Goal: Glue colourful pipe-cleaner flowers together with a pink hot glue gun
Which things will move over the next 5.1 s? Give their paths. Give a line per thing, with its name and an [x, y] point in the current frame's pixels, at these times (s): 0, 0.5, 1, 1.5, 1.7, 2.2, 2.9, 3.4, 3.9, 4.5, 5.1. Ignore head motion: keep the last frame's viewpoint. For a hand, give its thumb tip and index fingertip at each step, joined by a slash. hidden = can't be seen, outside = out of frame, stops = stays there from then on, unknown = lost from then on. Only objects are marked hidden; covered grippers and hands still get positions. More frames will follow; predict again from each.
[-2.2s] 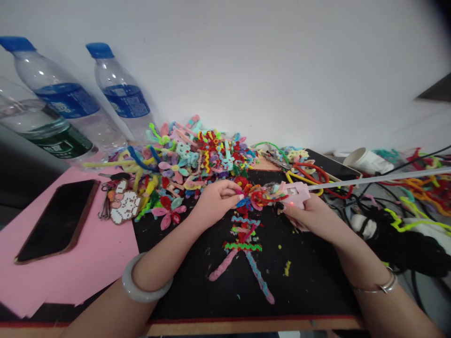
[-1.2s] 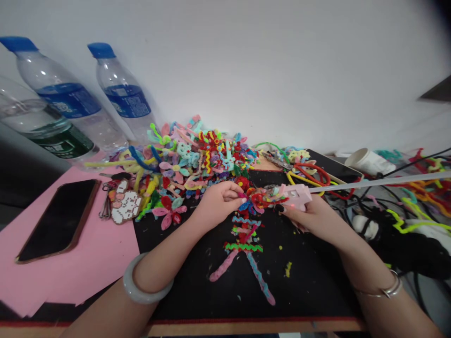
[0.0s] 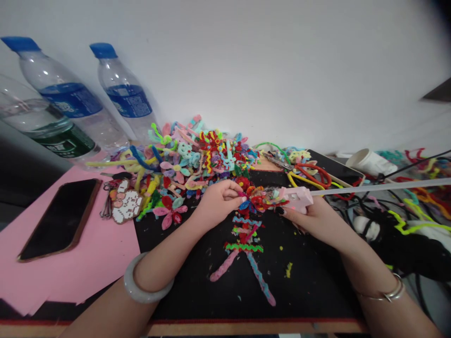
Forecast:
pink hot glue gun: [291, 197] [292, 198] [290, 197] [297, 193] [296, 194] [294, 195] [281, 179] [271, 182] [276, 187] [281, 180] [289, 193]
multicoloured pipe-cleaner flower: [249, 200] [249, 200] [249, 200] [251, 198] [250, 197] [250, 197] [239, 179] [240, 178] [239, 178] [243, 180] [244, 188]
left hand: [247, 200]/[242, 195] [247, 200]/[242, 195] [247, 200]/[242, 195] [247, 198]/[241, 194] [246, 197]/[240, 193] [246, 196]/[240, 193] [232, 177]/[227, 174] [233, 177]/[227, 174] [233, 176]/[226, 173] [238, 183]/[232, 178] [238, 187]/[233, 180]
right hand: [282, 209]/[292, 215] [282, 210]/[292, 217] [282, 209]/[293, 216] [286, 206]/[298, 213] [287, 207]/[295, 212] [287, 208]/[293, 212] [289, 195]/[284, 179] [280, 199]/[275, 189] [255, 210]/[245, 204] [284, 193]/[285, 179] [277, 203]/[283, 210]

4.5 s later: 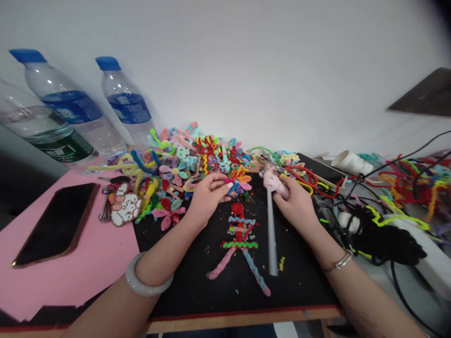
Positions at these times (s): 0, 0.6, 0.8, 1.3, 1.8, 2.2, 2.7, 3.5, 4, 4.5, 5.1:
pink hot glue gun: [273, 181] [280, 192] [280, 191] [281, 189] [280, 189] [281, 189] [282, 190] [281, 192] [282, 193] [283, 192] [285, 191]
multicoloured pipe-cleaner flower: [238, 181] [239, 189] [239, 189] [241, 190] stops
left hand: [234, 184]/[228, 180] [234, 187]/[229, 182] [234, 188]/[229, 181] [237, 189]/[231, 180] [238, 194]/[231, 183] [236, 192]/[230, 182] [238, 189]/[232, 184] [238, 190]/[235, 187] stops
right hand: [276, 193]/[277, 180] [270, 201]/[275, 208] [269, 201]/[275, 207] [271, 197]/[274, 203] [272, 198]/[276, 205] [272, 198]/[278, 207] [273, 199]/[279, 208] [273, 203]/[284, 212] stops

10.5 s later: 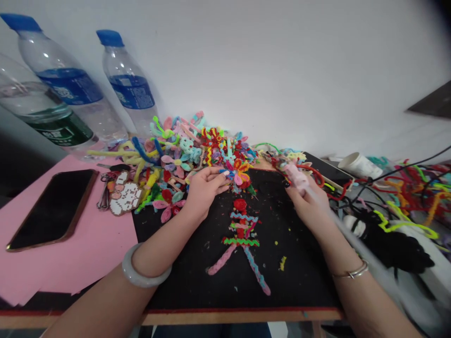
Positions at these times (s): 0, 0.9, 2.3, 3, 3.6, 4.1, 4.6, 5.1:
pink hot glue gun: [296, 177] [268, 181] stops
multicoloured pipe-cleaner flower: [237, 173] [238, 174] [252, 193] [250, 193] [255, 193] [259, 197] stops
small red pipe-cleaner coil: [240, 205] [239, 204] [255, 190] [252, 191] [255, 193] hidden hidden hidden
left hand: [230, 174]/[226, 171] [234, 174]/[228, 170] [247, 192]/[244, 189] [245, 191]/[243, 187] [248, 192]/[245, 187] [255, 203]/[254, 190] [250, 203]/[259, 197] [253, 204]/[256, 194]
right hand: [288, 187]/[287, 178] [248, 211]/[239, 203] [268, 201]/[259, 196] [267, 205]/[255, 195] [269, 201]/[272, 186] [266, 203]/[263, 194] stops

